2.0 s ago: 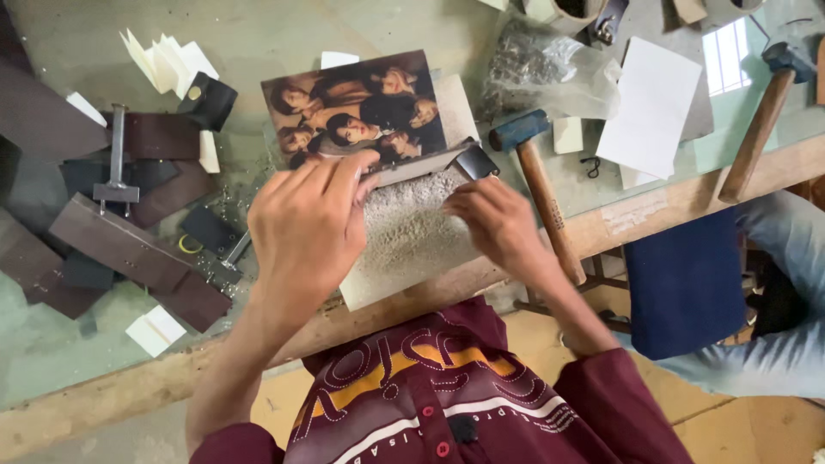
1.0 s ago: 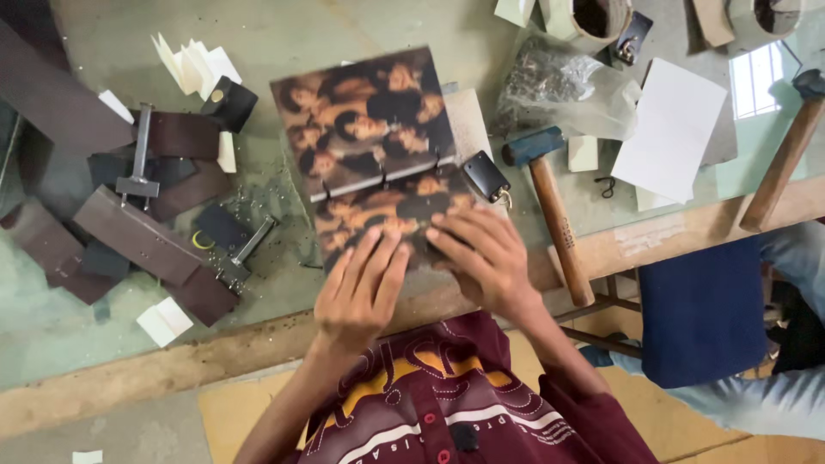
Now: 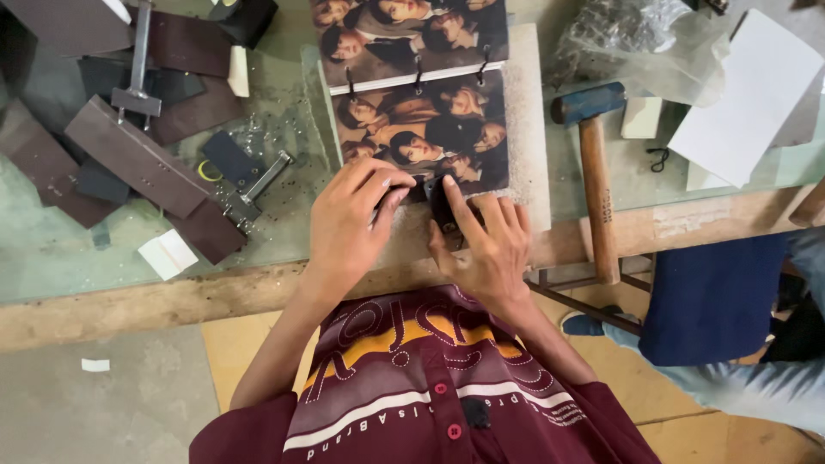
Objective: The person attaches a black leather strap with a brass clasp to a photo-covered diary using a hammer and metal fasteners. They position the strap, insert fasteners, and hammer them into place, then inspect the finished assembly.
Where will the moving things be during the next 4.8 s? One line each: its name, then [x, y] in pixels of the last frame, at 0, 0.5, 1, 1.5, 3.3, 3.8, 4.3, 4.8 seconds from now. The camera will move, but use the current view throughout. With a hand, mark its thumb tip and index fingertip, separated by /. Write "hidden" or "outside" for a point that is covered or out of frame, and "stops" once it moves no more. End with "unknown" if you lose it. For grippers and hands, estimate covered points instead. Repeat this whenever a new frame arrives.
black leather strap with brass clasp: [442, 206] [433, 201] [436, 207] [435, 200] [450, 187] [427, 199] [422, 205] [420, 210]
left hand: [403, 191]/[404, 181] [426, 181]/[420, 172] [428, 185]/[422, 177] [425, 215]/[422, 182] outside [425, 225]/[420, 195] [418, 226]/[419, 207] [419, 230]/[421, 210]
right hand: [438, 224]/[447, 176] [425, 226]/[448, 177] [441, 223]/[447, 190] outside unknown

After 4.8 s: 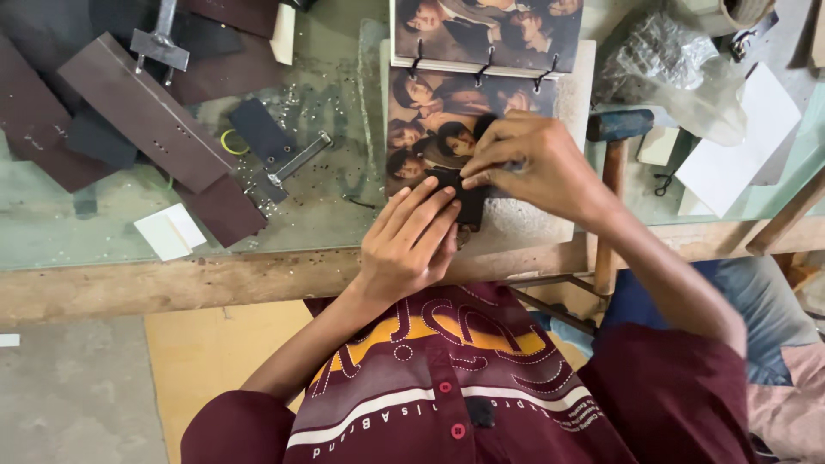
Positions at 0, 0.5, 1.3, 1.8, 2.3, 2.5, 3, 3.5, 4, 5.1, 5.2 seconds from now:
black leather strap with brass clasp: [469, 206] [472, 207] [471, 201] [470, 198] [481, 194] [478, 195] [479, 206] [512, 218] [494, 205] [535, 193] [535, 193]
blue-headed hammer with wooden handle: [614, 174] [614, 174] [614, 174] [614, 174] [614, 174] [614, 174] [614, 174] [614, 174] [614, 174] [610, 211] [606, 213]
left hand: [449, 223]/[456, 203] [453, 222]/[459, 203] [480, 230]/[470, 198] [474, 223]/[474, 182] [464, 226]/[469, 196] [464, 226]/[467, 194] [479, 229]/[459, 212] [484, 236]/[466, 214] [474, 229]/[459, 218] [431, 181]/[387, 128] [432, 165]/[388, 103]
right hand: [482, 175]/[468, 170] [486, 171]/[480, 165] [442, 163]/[423, 153] [475, 144]/[467, 133] [509, 188]/[501, 184] [506, 190]/[491, 182] [498, 176]/[492, 159] [495, 188]/[501, 175] [535, 199]/[541, 187] [605, 230]/[587, 220] [600, 230]/[586, 221]

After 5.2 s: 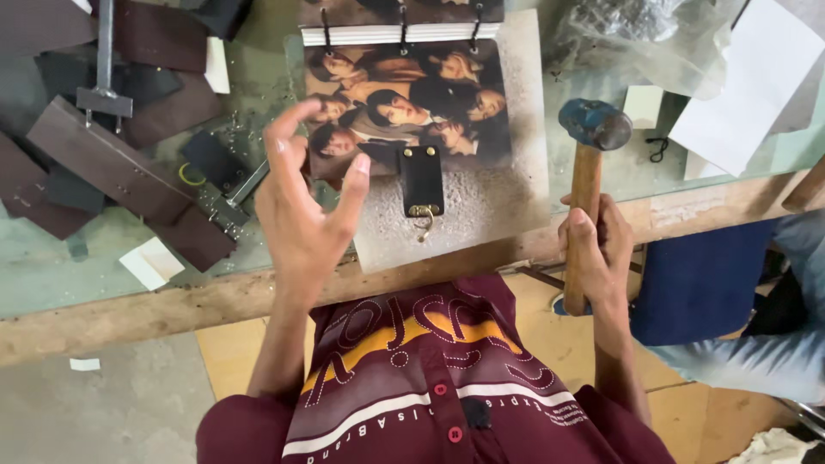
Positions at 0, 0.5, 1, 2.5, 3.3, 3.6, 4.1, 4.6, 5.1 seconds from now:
photo-covered diary: [405, 75] [408, 46] [352, 103] [337, 113] stops
black leather strap with brass clasp: [421, 182] [437, 101] [385, 206] [376, 205] [378, 204] [377, 205] [373, 207] stops
blue-headed hammer with wooden handle: [585, 191] [584, 201] [573, 193] [495, 202] [495, 203] [495, 202] [493, 198] [495, 218] [501, 240]
small brass rivet: [409, 152] [384, 170] [367, 182] [351, 190] stops
small brass rivet: [431, 151] [406, 167] [389, 177] stops
left hand: [369, 166]/[318, 112] [297, 91]/[314, 68] [291, 208]/[303, 170] [407, 239]/[392, 206] [400, 233]/[388, 225] stops
right hand: [578, 210]/[570, 201] [573, 218]/[570, 212] [559, 222]/[558, 204] [494, 226]/[513, 222] [496, 229]/[512, 223] [497, 229]/[512, 224] [497, 225]/[513, 221] [506, 250]/[514, 243] [497, 260]/[503, 238]

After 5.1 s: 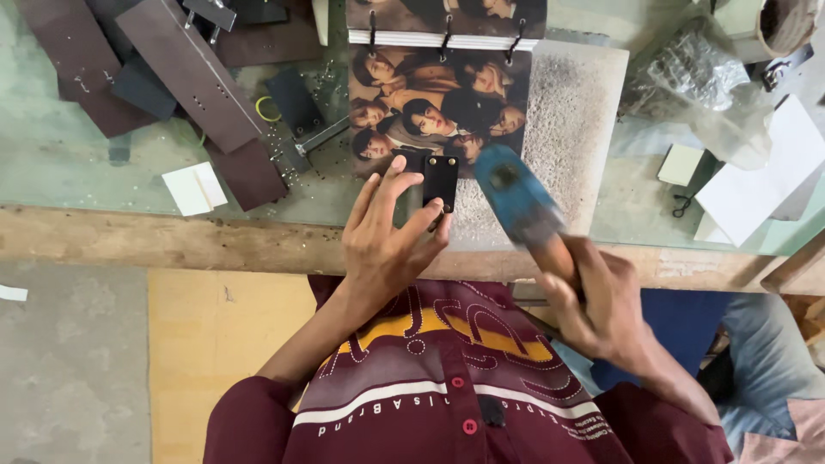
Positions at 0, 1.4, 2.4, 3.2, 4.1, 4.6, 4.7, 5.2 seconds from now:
photo-covered diary: [445, 77] [445, 77] [452, 72] [452, 62] [480, 30] outside outside [795, 320]
black leather strap with brass clasp: [440, 183] [453, 183] [453, 183] [453, 183] [490, 170] [596, 58] [607, 17] hidden
blue-headed hammer with wooden handle: [544, 245] [516, 209] [528, 223] [528, 217] [650, 195] [690, 286] stops
left hand: [441, 215]/[435, 204] [409, 164]/[374, 132] [403, 181]/[412, 158] [405, 177]/[410, 161] [441, 151]/[474, 129] [510, 67]/[552, 38] [538, 25]/outside [515, 263]/[519, 212]
right hand: [538, 263]/[540, 246] [521, 242]/[533, 232] [528, 248]/[539, 231] [525, 240]/[536, 229] [634, 213]/[663, 213] [547, 86]/[568, 23] [572, 45]/[590, 16] outside

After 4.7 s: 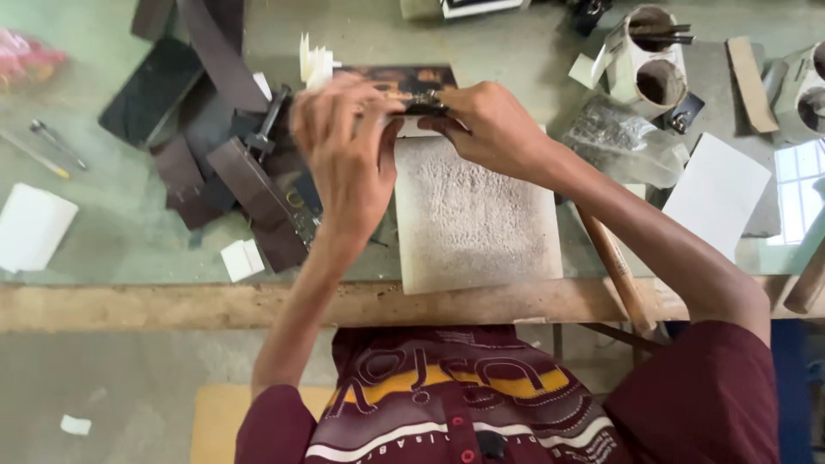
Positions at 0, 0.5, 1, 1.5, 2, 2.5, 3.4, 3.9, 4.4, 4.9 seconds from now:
photo-covered diary: [393, 98] [494, 190] [503, 212] [506, 220] [482, 209] [498, 202] [458, 220] [461, 221] [482, 247] [480, 236]
black leather strap with brass clasp: [425, 106] [647, 61] [626, 73] [583, 89] [514, 270] [525, 202] [526, 234] [521, 240] [520, 275] [517, 264]
small brass rivet: hidden hidden [602, 46] [535, 176] [495, 255] hidden hidden hidden hidden hidden
small brass rivet: hidden hidden [661, 60] [577, 174] [524, 247] hidden hidden hidden hidden hidden
left hand: [390, 119]/[385, 96] [422, 246]/[416, 215] [437, 272]/[428, 239] [452, 292]/[420, 262] [379, 224]/[411, 209] [398, 214]/[406, 206] [444, 244]/[431, 214] [458, 248]/[445, 224] [468, 262]/[460, 226] [449, 237]/[446, 199]
right hand: [422, 124]/[429, 109] [591, 130]/[583, 71] [605, 130]/[603, 120] [571, 101]/[582, 122] [517, 282]/[520, 268] [518, 234]/[543, 216] [502, 266]/[536, 234] [506, 272]/[528, 243] [533, 280]/[540, 244] [530, 273]/[517, 252]

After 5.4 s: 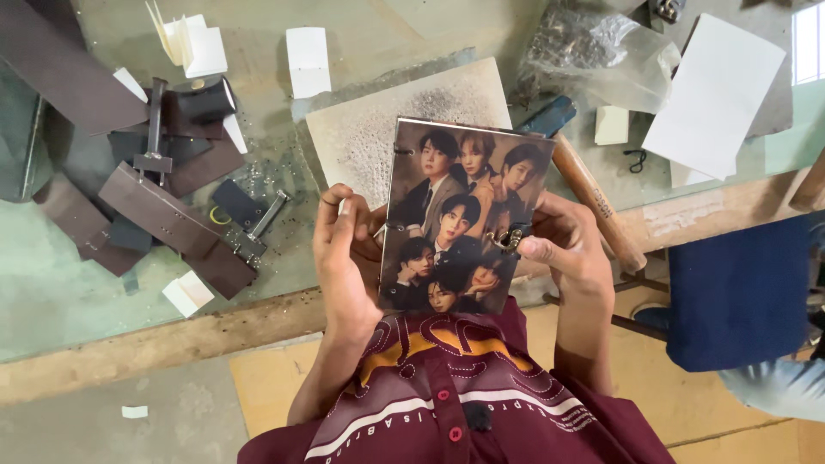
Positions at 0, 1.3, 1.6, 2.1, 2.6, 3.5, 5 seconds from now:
photo-covered diary: [460, 217] [409, 216] outside outside outside stops
black leather strap with brass clasp: [513, 237] [486, 190] outside hidden hidden hidden hidden
photo-covered diary: hidden hidden hidden outside outside outside [491, 141]
left hand: [348, 204]/[349, 190] [378, 230]/[355, 188] [348, 283]/[320, 261] [288, 287]/[278, 281] [313, 292]/[296, 285] [325, 296]/[309, 293] [490, 36]/[465, 23]
right hand: [526, 248]/[506, 207] [461, 224]/[465, 195] outside outside outside outside [494, 187]/[480, 161]

